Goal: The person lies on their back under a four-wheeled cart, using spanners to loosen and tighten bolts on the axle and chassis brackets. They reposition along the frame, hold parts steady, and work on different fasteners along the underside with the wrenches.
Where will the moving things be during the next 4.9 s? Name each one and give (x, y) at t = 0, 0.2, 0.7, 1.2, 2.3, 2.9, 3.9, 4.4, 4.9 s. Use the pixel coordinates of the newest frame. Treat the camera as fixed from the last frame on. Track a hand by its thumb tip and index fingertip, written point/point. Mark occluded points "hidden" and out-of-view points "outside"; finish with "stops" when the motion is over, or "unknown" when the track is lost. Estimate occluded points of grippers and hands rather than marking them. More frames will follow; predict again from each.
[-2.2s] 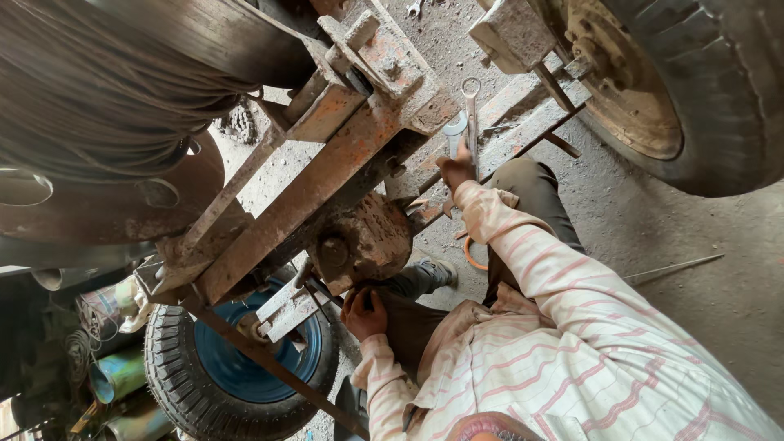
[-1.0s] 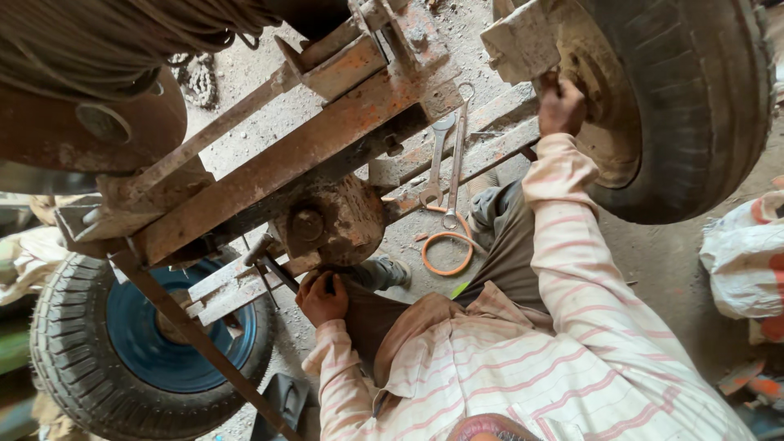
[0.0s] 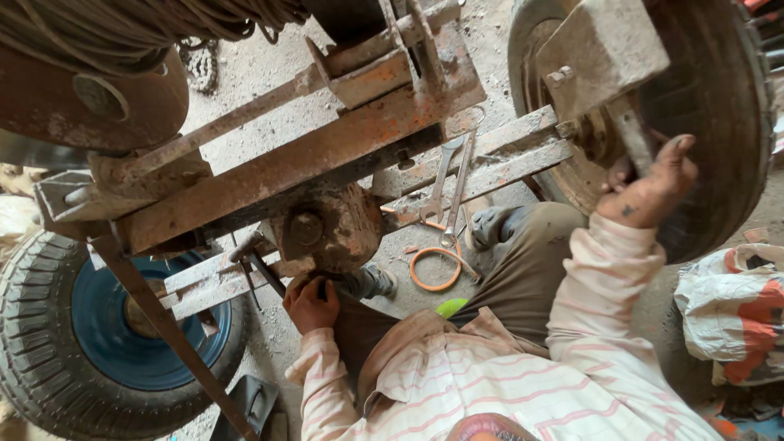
metal lever with block weight: (600, 55) (558, 75) (555, 75) (548, 81) (551, 89) (545, 73) outside hidden hidden
left hand: (328, 280)/(321, 276) (329, 281)/(323, 278) (330, 282)/(325, 278) (330, 282)/(324, 279) (328, 281)/(323, 277) (331, 279)/(323, 275) (335, 281)/(326, 277) (398, 282)/(394, 275) (423, 179)/(433, 173)
right hand: (685, 137)/(645, 144) (598, 133)/(575, 138) (587, 126)/(571, 128) (625, 134)/(600, 112) (549, 124)/(569, 125) (544, 111)/(552, 117) outside unknown

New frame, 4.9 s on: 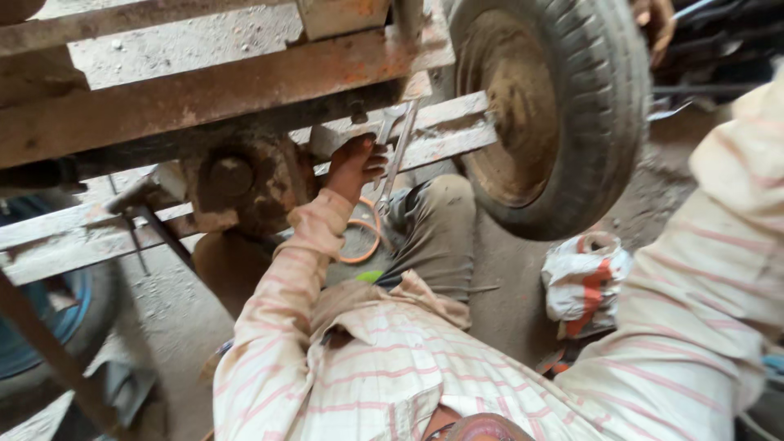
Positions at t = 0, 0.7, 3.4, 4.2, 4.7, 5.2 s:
metal lever with block weight: hidden hidden hidden (497, 77) (556, 83) (488, 62)
left hand: (367, 141)/(375, 138) (350, 139)/(370, 134) (243, 254)/(203, 243) stops
right hand: (769, 39)/(749, 48) (714, 90)/(702, 96) unknown

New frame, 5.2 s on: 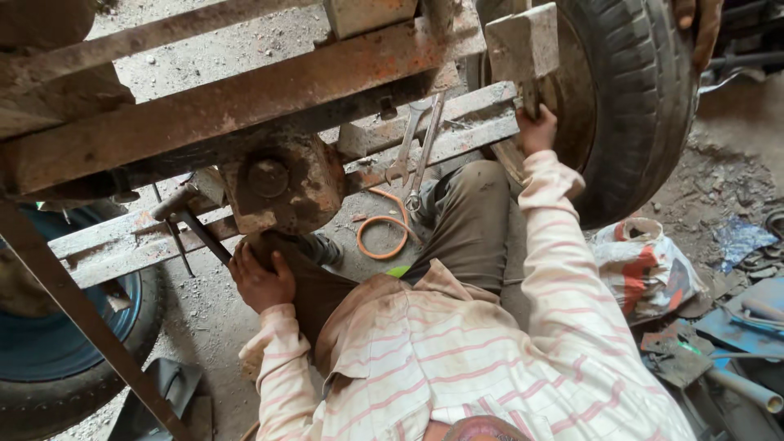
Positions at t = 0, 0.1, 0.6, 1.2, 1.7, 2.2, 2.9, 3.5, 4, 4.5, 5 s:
metal lever with block weight: (523, 45) (522, 46) (521, 56) (522, 70) stops
right hand: (514, 92)/(518, 87) (519, 96)/(522, 97) (517, 105)/(518, 109) (482, 136)/(492, 135) (373, 135)/(393, 99) (386, 131)/(403, 97) (390, 116)/(404, 92) (390, 117)/(401, 90) (391, 116)/(414, 107) (382, 122)/(396, 93) (389, 117)/(410, 103)

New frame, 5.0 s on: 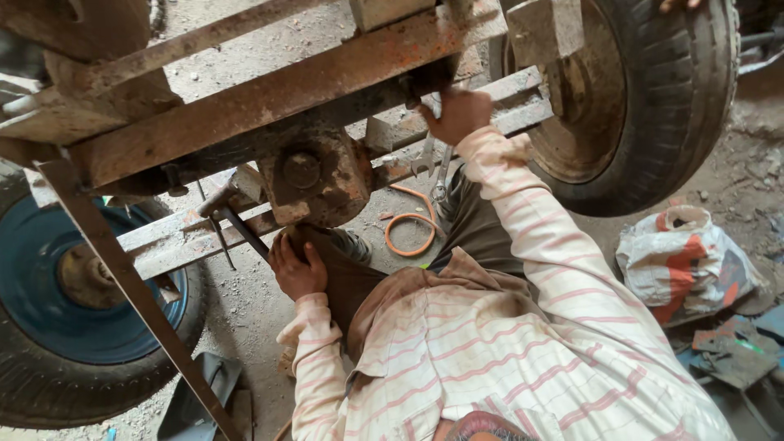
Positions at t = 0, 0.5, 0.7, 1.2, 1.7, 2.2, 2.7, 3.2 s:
open-ended spanner: (429, 145) (429, 145) (429, 145) (460, 104) (445, 114) (483, 191) (544, 166) (549, 149)
left hand: (307, 242)/(284, 233) (307, 244)/(284, 234) (308, 245)/(284, 236) (307, 243)/(283, 236) (308, 245)/(283, 236) (353, 233)/(323, 217) (449, 98)/(431, 105) (416, 95)/(392, 89)
right hand: (413, 107)/(434, 94) (427, 129)/(436, 112) (434, 159)/(436, 157) (416, 137)/(430, 119) (423, 139)/(439, 112) (452, 171)/(452, 162) (460, 166)/(462, 162) (457, 169)/(459, 162)

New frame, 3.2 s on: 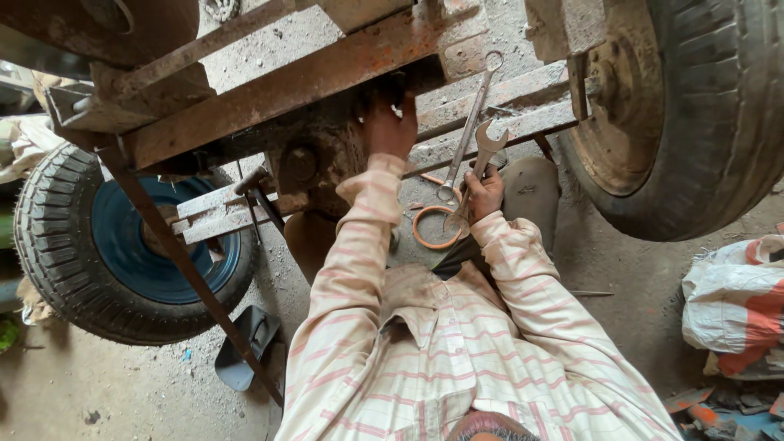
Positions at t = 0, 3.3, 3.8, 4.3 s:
left hand: (416, 93)/(393, 86) (326, 254)/(322, 248) stops

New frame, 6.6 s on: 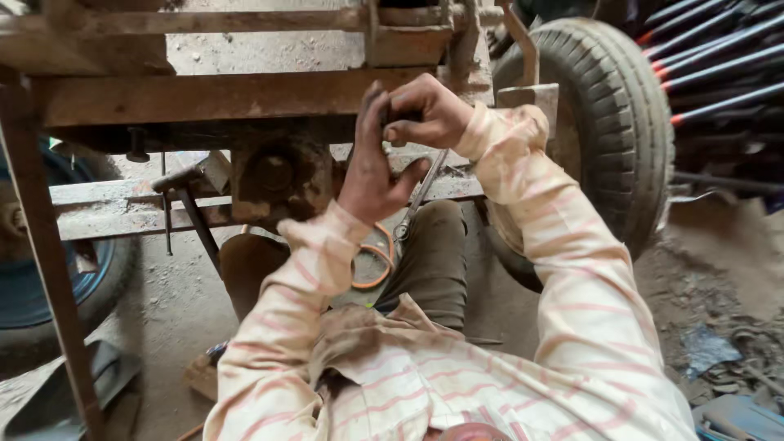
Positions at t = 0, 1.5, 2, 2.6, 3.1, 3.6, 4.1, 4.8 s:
open-ended spanner: hidden (352, 287) (435, 233) (409, 230) (409, 229) (400, 236) (395, 231) (275, 99)
left hand: (418, 163)/(378, 107) (357, 298)/(372, 276) (265, 295)/(260, 281) (266, 272)/(259, 264) (264, 271)/(258, 265) (314, 275)/(299, 253) (341, 230)/(350, 210) (263, 103)/(266, 77)
right hand: (387, 137)/(396, 129) (380, 308)/(374, 301) (459, 257)/(455, 255) (435, 250)/(433, 250) (434, 250)/(433, 250) (424, 253)/(424, 255) (445, 237)/(427, 235) (438, 237)/(441, 232)

